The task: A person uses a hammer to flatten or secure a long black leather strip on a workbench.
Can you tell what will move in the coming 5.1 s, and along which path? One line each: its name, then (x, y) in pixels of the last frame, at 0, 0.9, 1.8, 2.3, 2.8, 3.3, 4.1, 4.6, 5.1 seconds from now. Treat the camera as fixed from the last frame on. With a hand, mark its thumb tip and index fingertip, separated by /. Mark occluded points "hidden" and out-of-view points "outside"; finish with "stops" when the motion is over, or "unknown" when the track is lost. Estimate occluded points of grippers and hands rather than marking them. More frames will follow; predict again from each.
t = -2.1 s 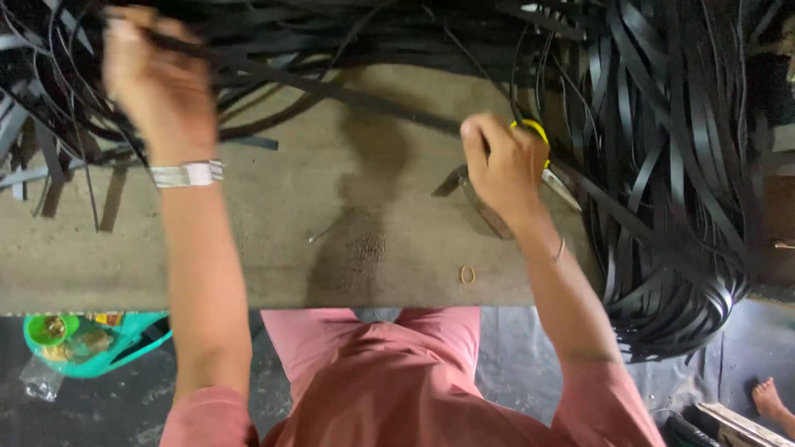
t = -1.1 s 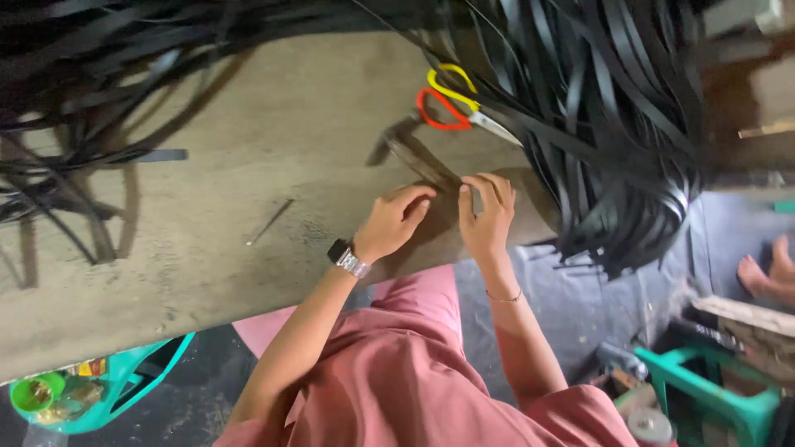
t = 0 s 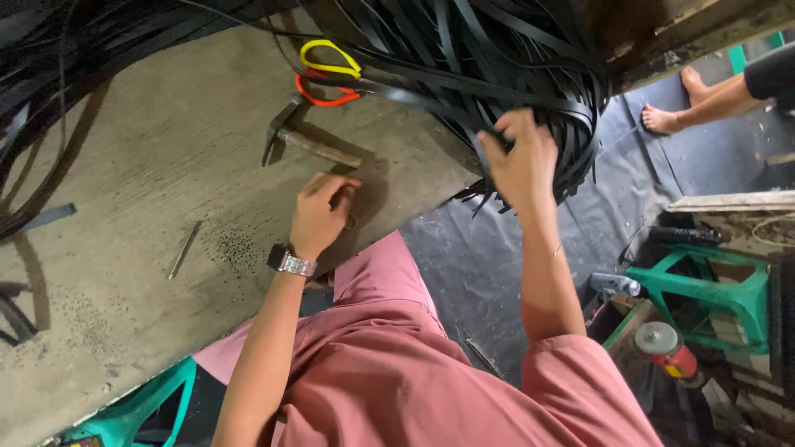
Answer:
long black leather strip: (416, 99) (181, 188) (208, 212) (227, 201) (240, 178) (235, 176) (246, 160) (241, 160) (229, 180)
thin metal hole punch: (184, 250) (184, 250) (184, 250) (184, 250) (170, 248) (145, 249) (155, 241) (121, 236) (121, 236)
left hand: (348, 188)/(356, 185) (267, 285)/(279, 291) (263, 260)/(239, 253) (274, 273)/(262, 257) (222, 288)/(185, 265) (271, 283)/(253, 244) (225, 268)/(180, 244) (286, 244)/(265, 207) (132, 252)/(114, 248)
right hand: (483, 139)/(502, 131) (187, 201)/(187, 212) (245, 254)/(219, 242) (258, 218)/(259, 214) (259, 189)/(269, 193) (256, 190)/(267, 193) (268, 179)/(276, 181) (268, 179)/(276, 181) (249, 195)/(242, 182)

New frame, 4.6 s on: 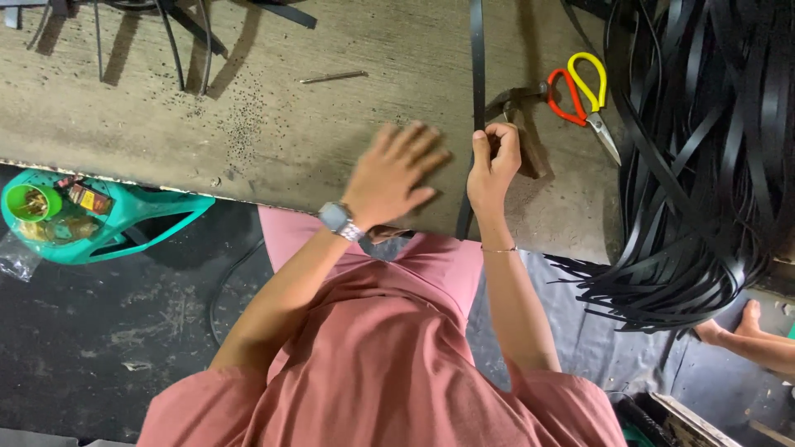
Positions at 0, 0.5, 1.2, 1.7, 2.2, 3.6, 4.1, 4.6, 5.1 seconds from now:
long black leather strip: (478, 99) (447, 105) (411, 101) (413, 108) stops
thin metal hole punch: (333, 77) (333, 77) (341, 79) (328, 72) (392, 138) (397, 140) stops
left hand: (444, 191)/(448, 148) (328, 95)/(321, 81) (322, 90)/(327, 83) (325, 101)/(318, 72) (394, 136)/(396, 123) (402, 140)/(403, 136) stops
right hand: (483, 131)/(484, 137) (449, 129)/(454, 115) (412, 182)/(410, 160) (398, 192)/(411, 145) (398, 180)/(408, 147) (400, 187)/(407, 140) stops

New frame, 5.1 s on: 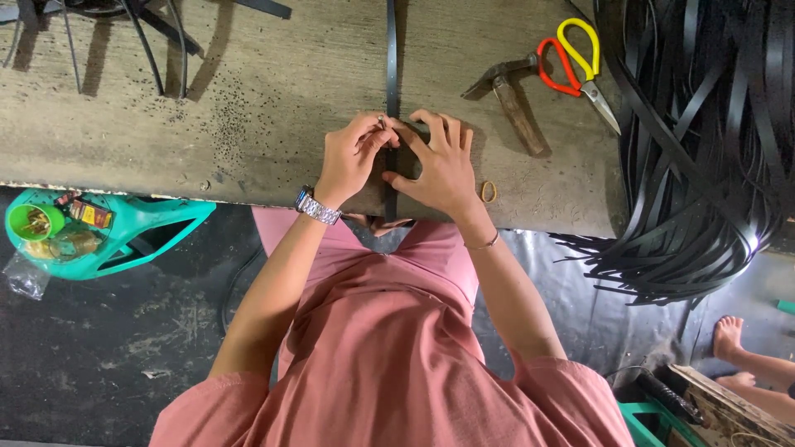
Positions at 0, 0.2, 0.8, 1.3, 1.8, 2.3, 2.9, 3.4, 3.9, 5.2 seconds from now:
wooden-handled hammer: (513, 102) (513, 102) (513, 102) (513, 102) (508, 100) (437, 164) (451, 157) (501, 118) (511, 118) (511, 118)
thin metal hole punch: (383, 124) (384, 126) (395, 134) (397, 140) (399, 146) (393, 147) (396, 147) (398, 148) (385, 131) (392, 128)
left hand: (386, 128)/(391, 123) (388, 129)/(393, 126) (397, 141)/(402, 141) (392, 140)/(398, 146) (402, 147)/(397, 155) (401, 148)/(384, 162) (407, 149)/(398, 151) (397, 151)/(408, 137) (390, 116)/(389, 126) (402, 131)/(397, 135)
right hand: (385, 176)/(393, 125) (385, 176)/(395, 128) (406, 159)/(415, 107) (416, 159)/(388, 132) (510, 125)/(529, 112) (432, 192)/(455, 183) (450, 182)/(472, 191) (490, 136)/(507, 112) (388, 165)/(403, 144) (385, 176)/(406, 138)

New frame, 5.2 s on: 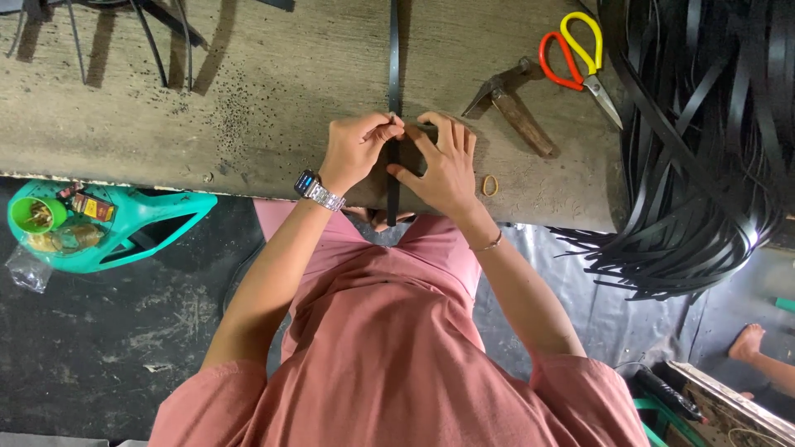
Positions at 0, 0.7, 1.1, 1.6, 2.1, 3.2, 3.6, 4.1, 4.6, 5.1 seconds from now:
wooden-handled hammer: (513, 109) (491, 132) (444, 145) (504, 139) (461, 154) (516, 120) stops
thin metal hole punch: (394, 120) (400, 133) (397, 139) (415, 145) (406, 135) (390, 137) (391, 128) (378, 120) stops
left hand: (404, 123)/(398, 127) (402, 136)/(397, 138) (401, 138)/(391, 146) (408, 148)/(403, 146) (406, 139)/(400, 145) (392, 138)/(401, 123) (392, 121)/(390, 128) (381, 116)/(383, 121) (387, 117)/(390, 124) (389, 118)/(392, 125)
right hand: (387, 169)/(407, 131) (475, 150)/(494, 155) (437, 170)/(454, 156) (490, 162)/(494, 167) (454, 175)/(468, 180) (463, 132)/(467, 111) (391, 157)/(402, 139) (386, 173)/(398, 135) stops

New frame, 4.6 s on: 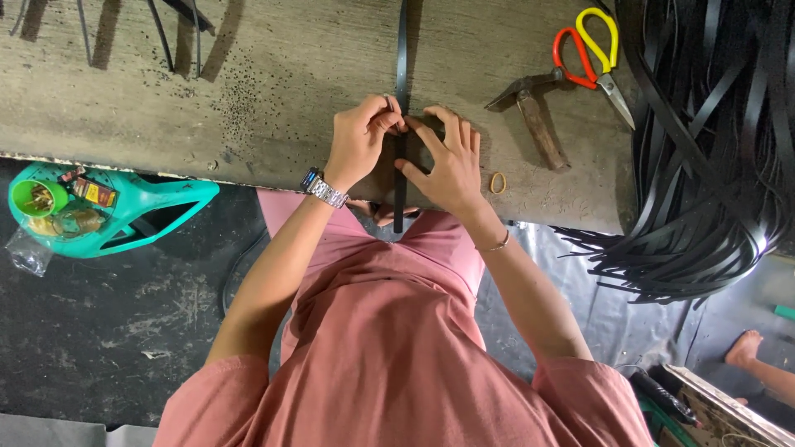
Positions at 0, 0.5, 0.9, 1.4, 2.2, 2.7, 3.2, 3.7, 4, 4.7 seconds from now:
long black leather strip: (401, 92) (402, 90) (401, 88) (402, 88) (399, 82) (399, 82) (399, 82) (399, 82) (402, 78) (403, 73)
wooden-handled hammer: (533, 114) (533, 114) (533, 114) (533, 114) (521, 152) (445, 136) (505, 130) (525, 105) stops
thin metal hole punch: (393, 109) (394, 112) (397, 113) (402, 117) (406, 126) (406, 127) (405, 129) (409, 129) (400, 111) (388, 93)
left hand: (398, 107)/(401, 115) (400, 109)/(402, 116) (404, 113)/(405, 123) (407, 119)/(405, 132) (407, 129)/(404, 136) (411, 133)/(401, 142) (414, 135)/(405, 140) (417, 131)/(413, 132) (411, 109)/(407, 117) (397, 89)/(399, 96)
right hand: (396, 165)/(408, 122) (396, 162)/(410, 123) (396, 164)/(410, 125) (398, 164)/(413, 125) (469, 155)/(480, 157) (443, 158)/(455, 162) (486, 156)/(504, 164) (437, 132)/(433, 115) (399, 145)/(414, 127) (396, 145)/(412, 120)

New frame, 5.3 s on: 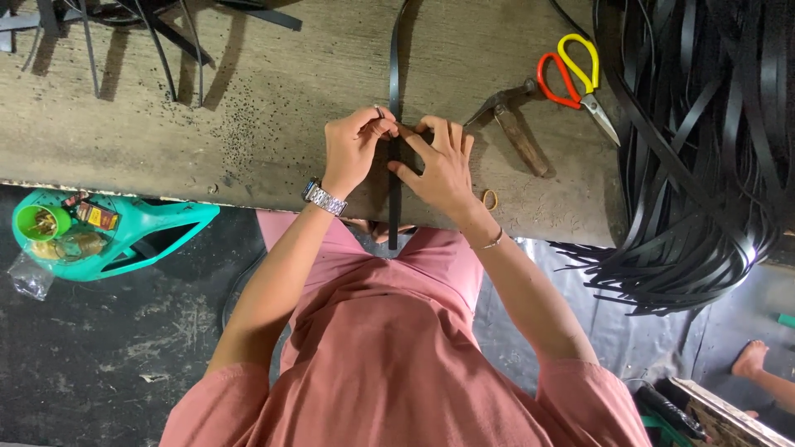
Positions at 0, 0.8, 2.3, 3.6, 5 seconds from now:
wooden-handled hammer: (512, 125) (512, 125) (520, 125) (504, 122) (496, 128)
thin metal hole punch: (381, 117) (389, 123) (400, 134) (380, 131) (397, 141)
left hand: (390, 114)/(393, 120) (400, 123)/(399, 133) (399, 140)/(398, 144) (383, 123)/(386, 125) (404, 143)/(397, 153)
right hand: (392, 166)/(400, 135) (391, 164)/(405, 138) (501, 144)/(511, 156) (386, 192)/(399, 150) (489, 141)/(508, 140)

